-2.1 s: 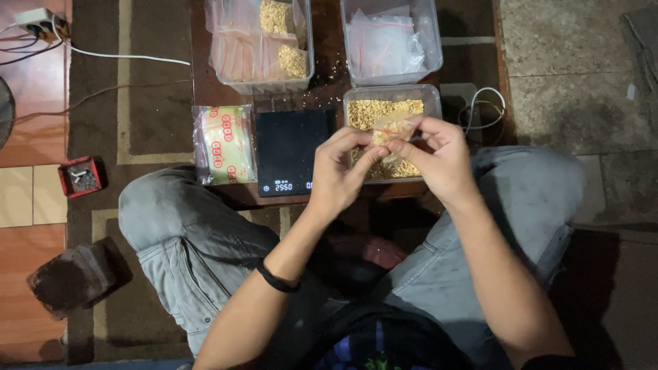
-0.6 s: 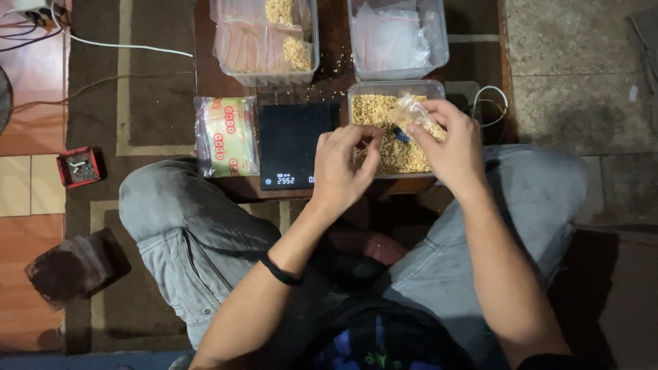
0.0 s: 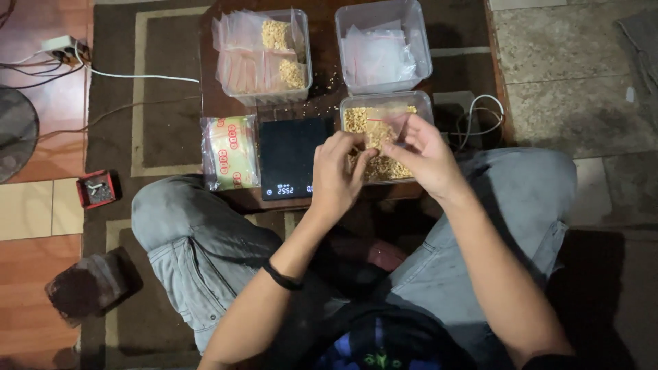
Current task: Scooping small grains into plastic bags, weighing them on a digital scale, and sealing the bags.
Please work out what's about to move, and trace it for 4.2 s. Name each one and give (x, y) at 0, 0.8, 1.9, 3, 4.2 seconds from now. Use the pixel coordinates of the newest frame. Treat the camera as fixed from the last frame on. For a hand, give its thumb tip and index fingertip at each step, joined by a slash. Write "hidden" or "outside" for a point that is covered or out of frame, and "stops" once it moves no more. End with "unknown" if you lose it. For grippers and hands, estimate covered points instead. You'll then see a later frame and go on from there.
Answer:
small zip bag full of grains: (381, 129) (384, 130) (401, 129) (385, 133) (378, 154)
left hand: (377, 150)/(368, 142) (380, 154)/(370, 144) (363, 149)/(366, 139) (379, 155)/(367, 139) (380, 153)/(374, 152)
right hand: (378, 147)/(383, 121) (374, 156)/(381, 130) (405, 147)/(404, 125) (377, 156)/(384, 122) (376, 150)/(377, 144)

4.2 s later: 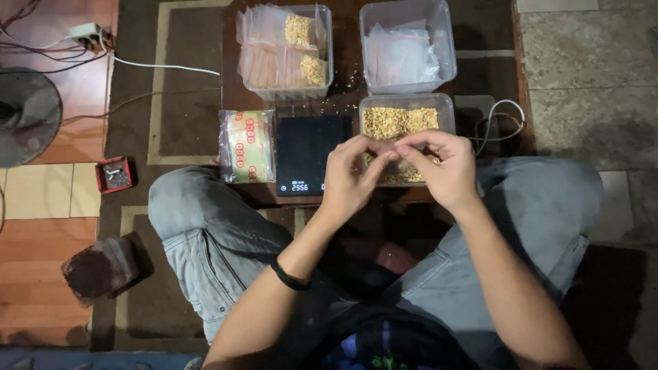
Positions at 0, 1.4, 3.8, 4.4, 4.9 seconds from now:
small zip bag full of grains: (396, 156) (284, 66) (282, 59) stops
small clear zip bag: hidden hidden (370, 217) (392, 187) (406, 183)
left hand: (399, 155)/(393, 153) (275, 73)/(266, 63) (375, 214)/(375, 210) (388, 189)/(382, 183) (400, 194)/(400, 188)
right hand: (395, 152)/(396, 146) (246, 352)/(246, 352) unknown

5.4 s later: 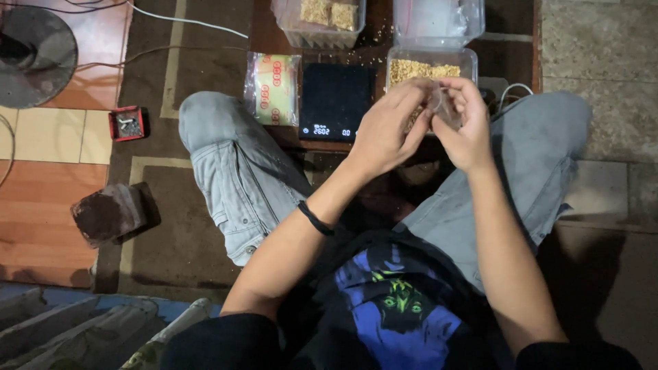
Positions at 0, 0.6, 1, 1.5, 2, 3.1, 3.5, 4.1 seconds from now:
small clear zip bag: (440, 107) (431, 108) (414, 101) (418, 102) (413, 100) (413, 100) (420, 101) (395, 87)
left hand: (434, 110)/(426, 110) (443, 133)/(436, 93) (431, 114)/(416, 86) (436, 127)/(420, 80) (394, 71)/(393, 89) (419, 106)/(408, 65) (428, 113)/(421, 80) (409, 94)/(395, 72)
right hand: (427, 114)/(435, 86) (422, 118)/(443, 84) (431, 118)/(456, 74) (435, 101)/(437, 101) (440, 96)/(440, 102) (431, 111)/(434, 106) (436, 103)/(442, 89) (466, 90)/(466, 91)

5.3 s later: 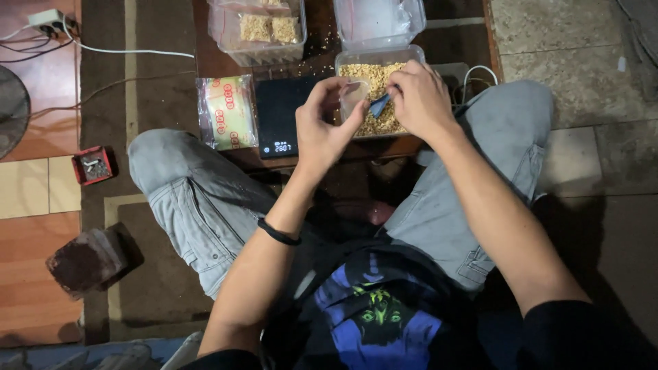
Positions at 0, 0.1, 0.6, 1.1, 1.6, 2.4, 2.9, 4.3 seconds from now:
small clear zip bag: (352, 98) (353, 96) (369, 101) (374, 93) (374, 93) (366, 96) (363, 97) (372, 99)
blue plastic spoon: (382, 103) (385, 102) (425, 69) (410, 62) (398, 99) (419, 56) (394, 66) (422, 62)
left hand: (364, 107)/(348, 83) (365, 105)/(348, 79) (387, 105)/(369, 81) (389, 101)/(374, 77) (387, 101)/(372, 75) (377, 106)/(364, 79) (376, 103)/(362, 79) (381, 110)/(370, 82)
right hand: (396, 88)/(392, 87) (401, 87)/(397, 87) (447, 59)/(445, 63) (434, 51)/(431, 53) (412, 87)/(409, 87) (443, 50)/(440, 53) (417, 55)/(413, 52) (445, 57)/(442, 59)

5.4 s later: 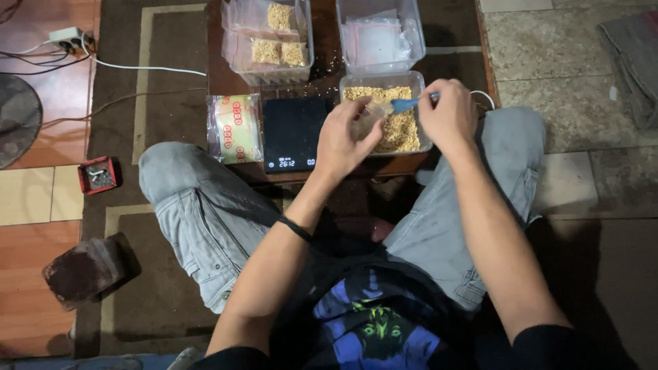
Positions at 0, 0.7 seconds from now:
blue plastic spoon: (408, 104) (409, 85)
right hand: (427, 98)/(425, 102) (430, 82)/(428, 83)

